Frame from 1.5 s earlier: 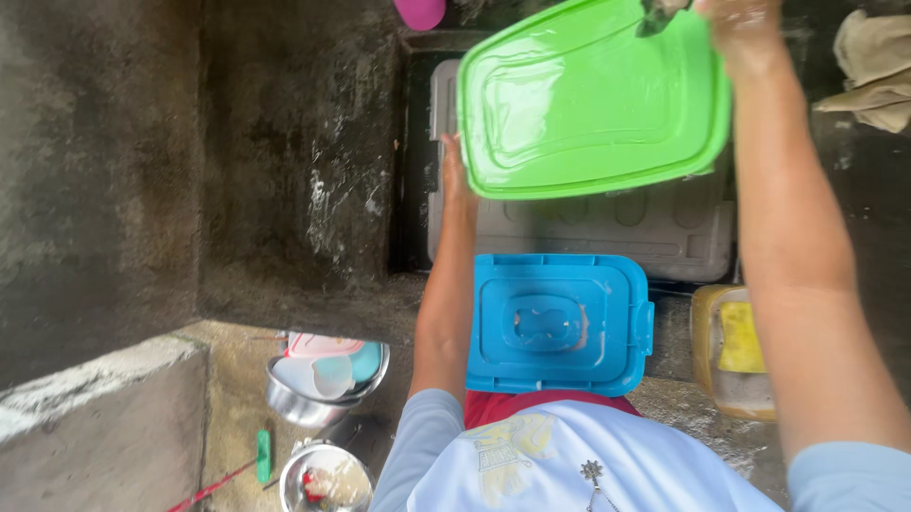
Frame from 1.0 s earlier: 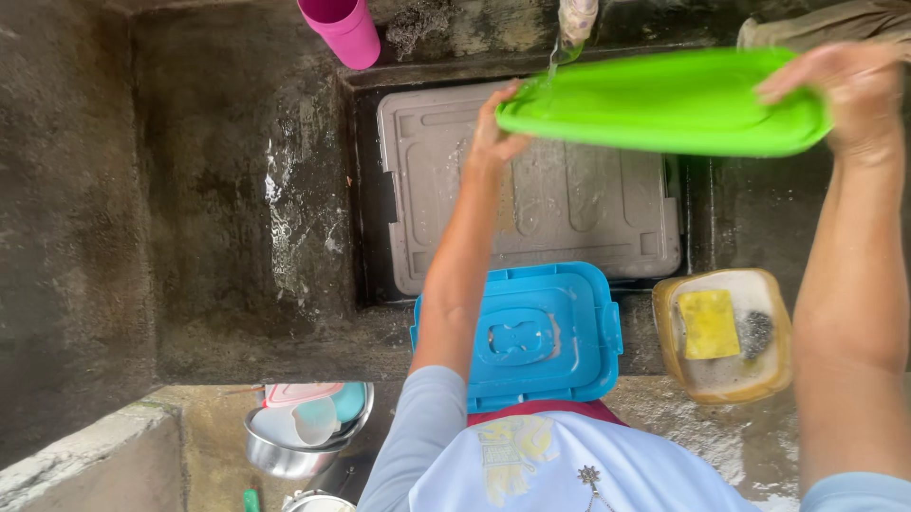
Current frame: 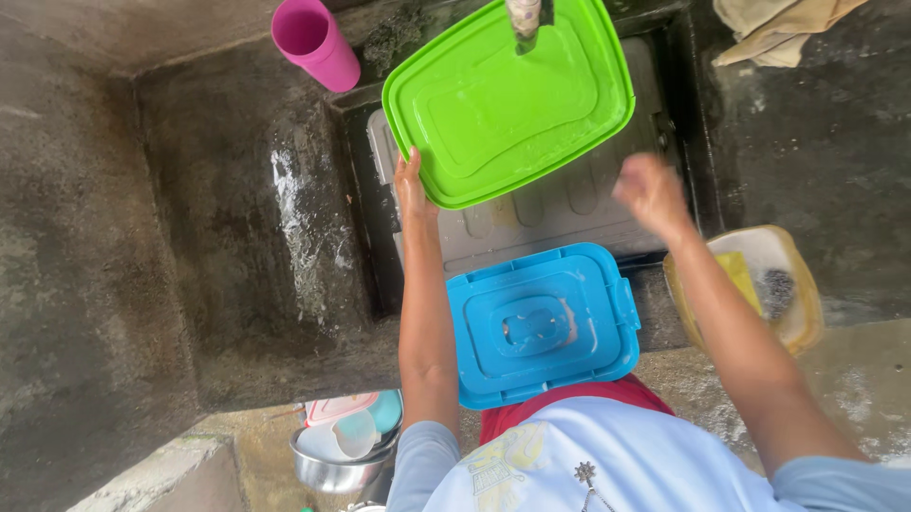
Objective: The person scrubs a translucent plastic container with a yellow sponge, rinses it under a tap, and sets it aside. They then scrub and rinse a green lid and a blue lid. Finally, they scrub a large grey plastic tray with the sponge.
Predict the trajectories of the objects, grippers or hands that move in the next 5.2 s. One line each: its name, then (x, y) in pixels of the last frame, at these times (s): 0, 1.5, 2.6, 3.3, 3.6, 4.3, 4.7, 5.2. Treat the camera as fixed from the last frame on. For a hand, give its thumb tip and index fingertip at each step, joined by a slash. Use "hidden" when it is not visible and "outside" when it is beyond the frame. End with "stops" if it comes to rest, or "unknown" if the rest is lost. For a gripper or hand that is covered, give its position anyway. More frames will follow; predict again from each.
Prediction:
green plastic lid: (508, 97) (304, 55) (416, 219) (439, 29) (474, 23) outside outside (612, 103)
blue lid with white handle: (537, 326) (538, 94) (401, 104) (510, 103) (533, 95) (466, 68) (547, 49) (565, 54)
left hand: (413, 146)/(416, 134) (273, 85)/(235, 51) (322, 217)/(302, 187) (412, 153)/(383, 114) (441, 155)/(402, 119) (362, 171)/(373, 144) (471, 95)/(474, 85) (512, 39)/(489, 19)
right hand: (613, 193)/(623, 169) (545, 23)/(552, 17) (523, 33)/(524, 22) (653, 131)/(601, 136) (488, 99)/(496, 47) (577, 18)/outside (632, 87)/(688, 44) (544, 36)/outside

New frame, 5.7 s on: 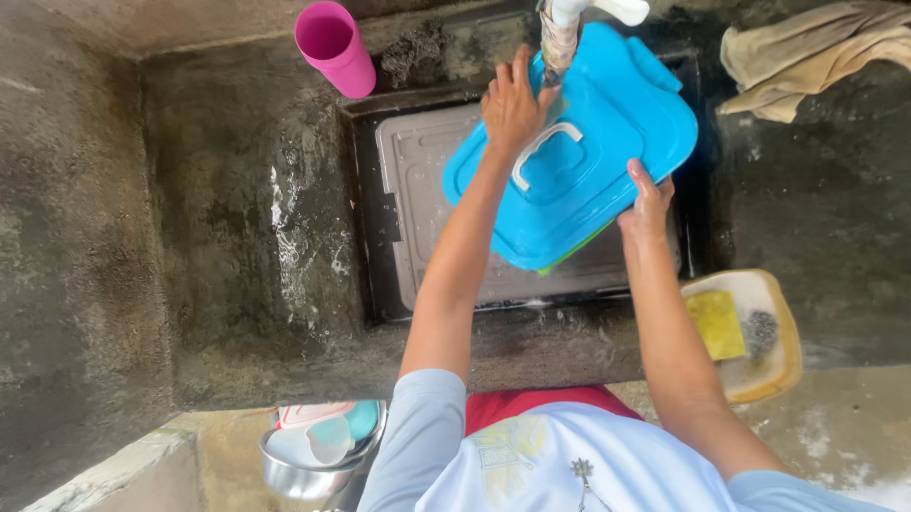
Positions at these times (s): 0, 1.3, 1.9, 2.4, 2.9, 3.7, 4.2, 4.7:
green plastic lid: (576, 250) (529, 238) (618, 127) (522, 123) (749, 104) (569, 154) (468, 156) (518, 142)
blue lid with white handle: (572, 148) (550, 138) (615, 145) (512, 223) (515, 157) (508, 62) (358, 167) (460, 141)
white tap handle: (623, 10) (623, 10) (623, 10) hidden hidden hidden hidden (586, 84)
left hand: (556, 89)/(519, 45) (456, 182)/(442, 159) (461, 101)/(499, 108) (421, 179)/(424, 158) (415, 198)/(415, 173) (443, 168)/(446, 144) (402, 219)/(381, 187) (482, 150)/(433, 95)
right hand: (631, 163)/(647, 142) (665, 90)/(658, 78) (746, 165)/(740, 138) (612, 99)/(623, 91) (817, 81)/(838, 60) (680, 136)/(681, 117) (518, 69)/(510, 58) (589, 44)/(580, 35)

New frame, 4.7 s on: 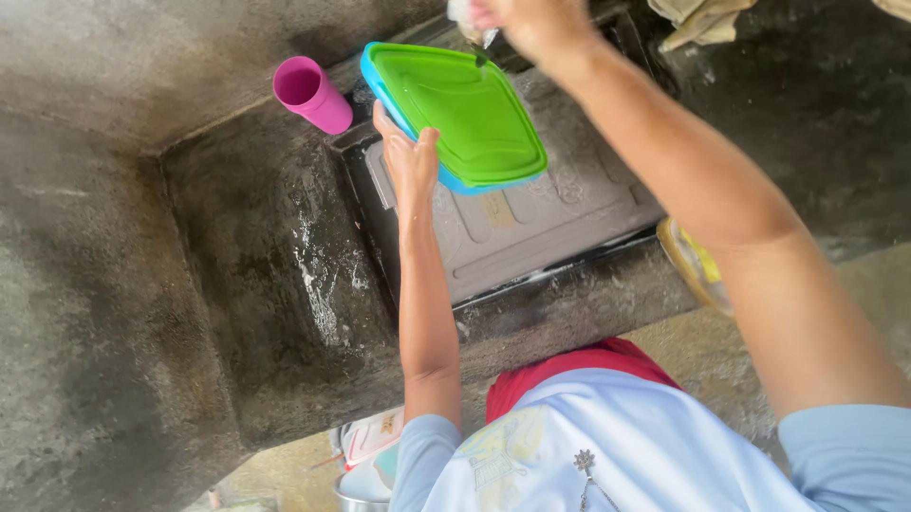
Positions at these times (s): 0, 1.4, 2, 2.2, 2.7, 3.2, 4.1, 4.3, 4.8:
blue lid with white handle: (413, 135) outside outside outside outside hidden hidden hidden hidden
large grey plastic tray: (520, 199) (520, 199) (520, 199) (520, 199) (520, 199) (520, 199) (551, 127) (553, 119) (597, 100)
left hand: (430, 130)/(373, 97) outside outside outside outside (769, 131)/(746, 86) (456, 242)/(423, 235) (458, 233)/(434, 234) (470, 213)/(463, 211)
right hand: (480, 3)/(472, 1) outside outside outside outside (804, 168)/(796, 147) (625, 167)/(661, 144) (654, 177)/(683, 153) (695, 156)/(709, 135)

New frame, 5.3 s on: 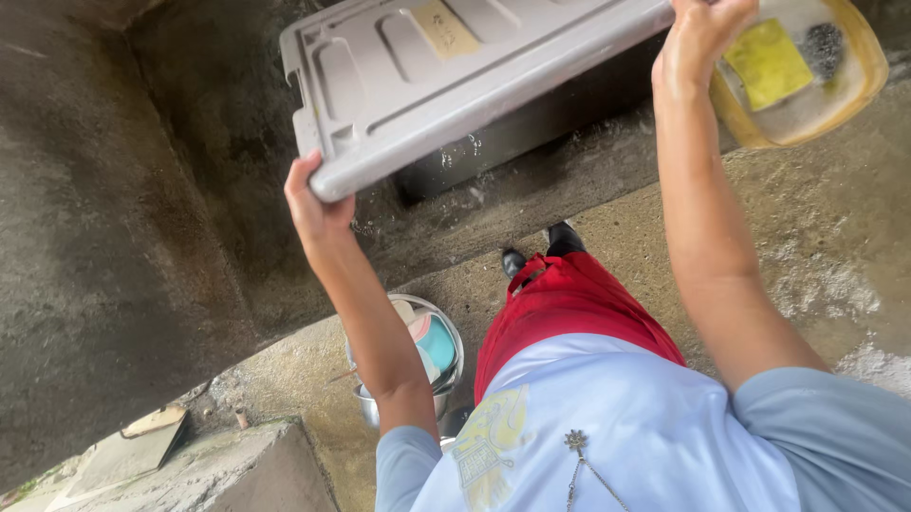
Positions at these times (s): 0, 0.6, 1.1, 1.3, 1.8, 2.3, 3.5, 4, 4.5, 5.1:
large grey plastic tray: (477, 57) (494, 175) (492, 164) (485, 161) (410, 121) hidden (482, 155) (478, 172) (471, 187) (488, 162)
yellow sponge: (766, 64) (766, 64) (704, 71) (688, 73) (684, 60) (701, 54) (487, 196) (689, 64) stops
steel wool scourer: (823, 50) (823, 50) (823, 50) (823, 50) (823, 50) (823, 50) (823, 50) (712, 70) (630, 85) hidden
left hand: (312, 157)/(322, 142) (384, 307)/(369, 285) (540, 273)/(533, 214) (514, 248)/(533, 208) (386, 110)/(389, 113) unknown
right hand: outside (607, 231)/(645, 199) unknown

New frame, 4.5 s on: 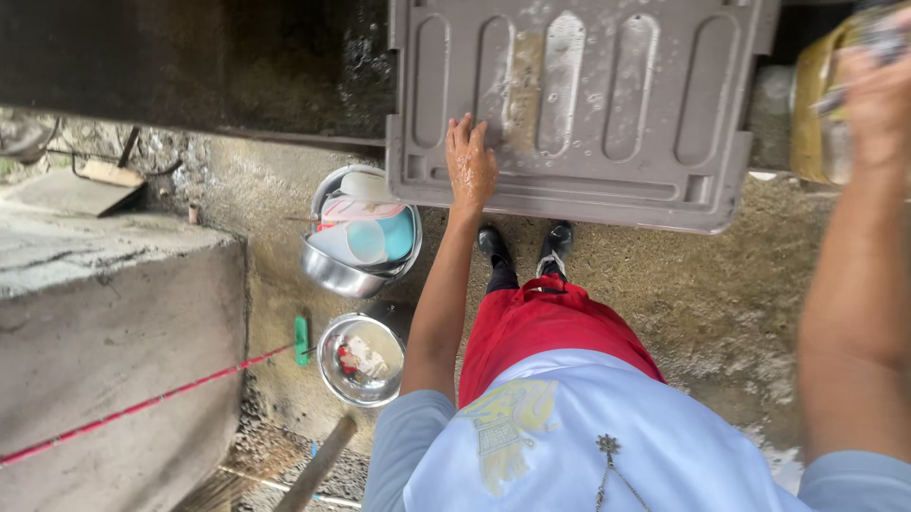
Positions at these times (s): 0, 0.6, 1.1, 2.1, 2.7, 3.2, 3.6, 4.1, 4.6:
large grey plastic tray: (572, 88) (611, 69) (600, 62) (609, 55) (611, 68) (608, 71) (596, 50) (590, 50) (601, 67)
steel wool scourer: (880, 43) hidden hidden hidden hidden hidden hidden hidden (702, 134)
left hand: (482, 151)/(479, 121) (414, 157)/(434, 149) (424, 151)/(445, 139) (417, 155)/(450, 135) (407, 149)/(447, 138) (432, 128)/(446, 127) (429, 123)/(438, 125) (423, 126)/(433, 123) (410, 133)/(423, 133)
right hand: (784, 79)/(810, 55) (405, 138)/(412, 130) (410, 150)/(416, 149) (414, 153)/(421, 143) (450, 152)/(461, 153) (493, 144)/(499, 152) (544, 125)/(547, 133) (647, 112)/(639, 108) (671, 136)/(684, 141)

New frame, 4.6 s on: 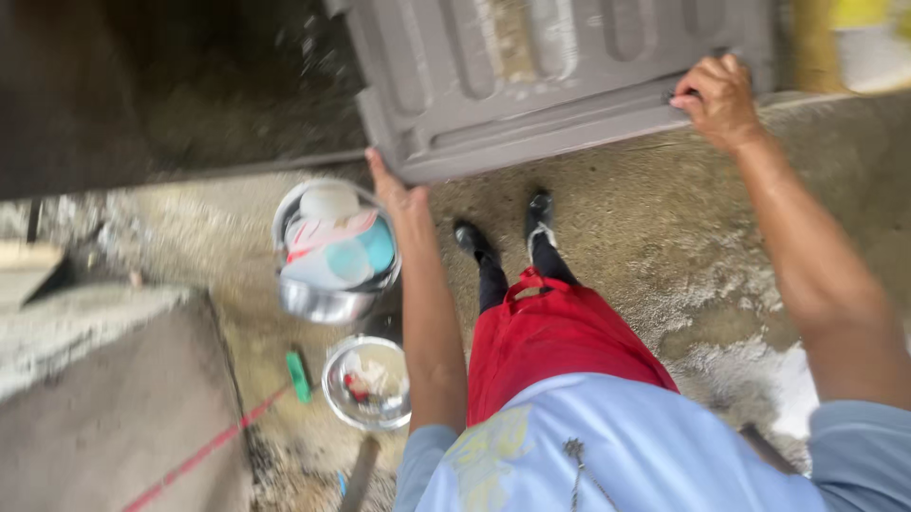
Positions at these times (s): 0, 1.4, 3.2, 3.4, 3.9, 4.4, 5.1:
large grey plastic tray: (555, 43) outside (547, 44) (543, 30) (521, 25) (468, 39) (462, 24)
steel wool scourer: (680, 100) hidden (492, 127) (478, 131) (443, 140) hidden hidden
left hand: (369, 152)/(380, 147) (402, 140)/(419, 123) (448, 165)/(459, 147) (434, 154)/(445, 139) (423, 155)/(432, 138) (467, 173)/(464, 168) (432, 188)/(445, 171)
right hand: (642, 103)/(655, 106) (389, 111)/(388, 102) (483, 131)/(489, 126) (471, 139)/(473, 138) (428, 137)/(431, 135) (316, 173)/(326, 164) (344, 157)/(351, 148)

